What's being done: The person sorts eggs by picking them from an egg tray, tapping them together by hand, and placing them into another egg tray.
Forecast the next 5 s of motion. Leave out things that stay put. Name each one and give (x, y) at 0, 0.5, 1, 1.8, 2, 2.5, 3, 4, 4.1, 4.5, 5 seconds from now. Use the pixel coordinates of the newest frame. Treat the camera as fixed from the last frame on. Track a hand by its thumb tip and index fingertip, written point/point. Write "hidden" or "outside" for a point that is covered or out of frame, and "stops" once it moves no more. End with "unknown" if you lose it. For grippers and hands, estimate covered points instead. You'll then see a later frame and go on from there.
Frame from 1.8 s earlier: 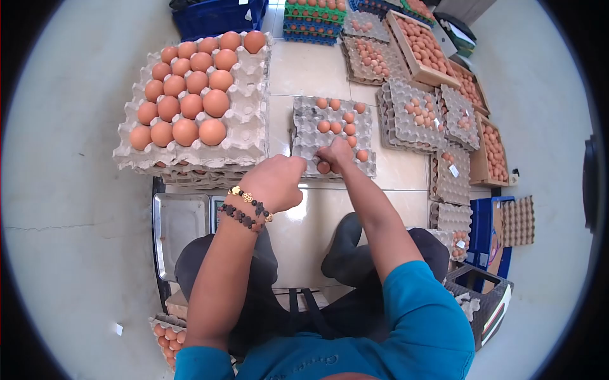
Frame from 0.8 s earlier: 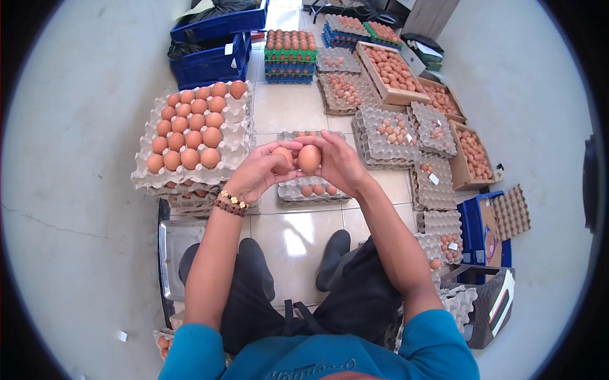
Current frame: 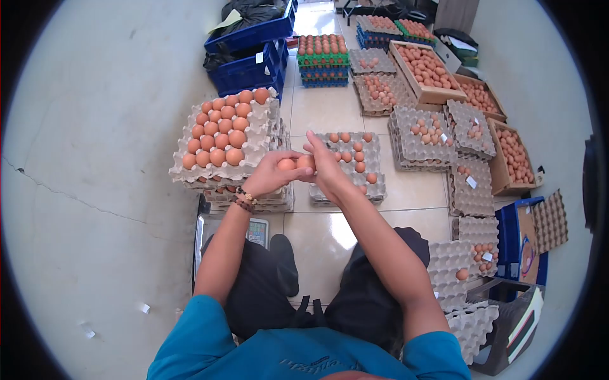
brown egg: (286, 166) (239, 105) (252, 104) hidden hidden hidden (304, 168) (181, 315) (182, 330) (212, 350) (216, 352)
brown egg: (305, 163) (246, 104) (251, 105) (269, 116) stops
brown egg: (371, 178) (371, 178) (371, 178) (370, 177) (372, 176) (370, 162) (368, 138) (334, 160) (342, 153) (345, 156) (313, 204)
brown egg: (360, 167) (360, 167) (360, 167) (360, 167) (360, 167) (359, 167) (349, 129) (308, 144) (316, 136) (318, 140) (234, 262)
left hand: (309, 169)/(308, 158) (254, 111)/(251, 95) (261, 107)/(260, 95) (312, 205)/(312, 198) (306, 203)/(307, 197) (308, 205)/(310, 198) (284, 126)/(319, 161) (179, 317)/(178, 308) (182, 332)/(179, 326) (215, 351)/(203, 349) (210, 331)/(194, 322)
right hand: (313, 131)/(303, 144) (364, 103)/(341, 110) (406, 100)/(382, 101) (368, 180)/(373, 178) (369, 174)/(376, 175) (356, 167)/(366, 167) (349, 123)/(344, 128) (320, 142)/(305, 138) (326, 134)/(307, 134) (328, 137)/(311, 137) (235, 268)/(231, 252)

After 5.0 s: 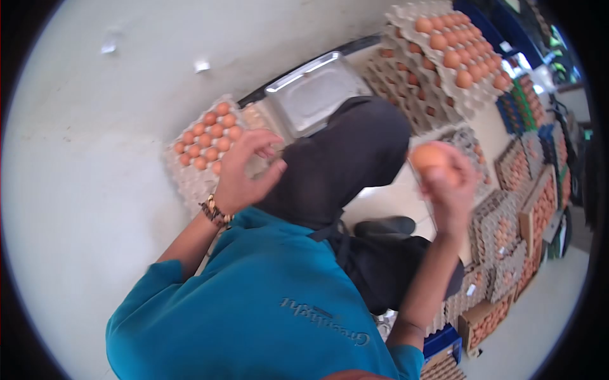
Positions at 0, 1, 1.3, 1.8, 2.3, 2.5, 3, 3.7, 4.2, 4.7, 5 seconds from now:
brown egg: (472, 191) (357, 184) (337, 194) (201, 171) (208, 177) (208, 177) (208, 177) hidden hidden hidden hidden
brown egg: (428, 159) (334, 183) (314, 189) (189, 182) (184, 178) (183, 172) hidden hidden hidden hidden hidden
brown egg: (450, 198) (450, 198) (450, 198) (450, 198) (450, 198) (450, 198) (450, 198) (452, 196) (464, 187) (482, 172) (470, 172)
brown egg: (447, 187) (447, 187) (447, 187) (447, 187) (447, 187) (447, 187) (447, 187) (447, 187) (447, 185) (474, 152) (471, 137)
left hand: (280, 165)/(279, 139) (348, 181)/(358, 169) (337, 204)/(340, 184) (203, 174)/(195, 166) (180, 172)/(182, 174) (183, 167)/(180, 164) (207, 134)/(198, 121) (480, 157)/(489, 150) (467, 140)/(470, 132) (475, 157)/(490, 143) (471, 149)/(481, 139)
right hand: (430, 168)/(430, 146) (358, 200)/(362, 167) (330, 218)/(338, 179) (419, 147)/(403, 138) (469, 147)/(447, 137) (497, 161)/(479, 145) (516, 184)/(510, 182) (455, 198)/(453, 199) (442, 188)/(450, 185) (479, 155)/(471, 156) (472, 153)/(466, 158)

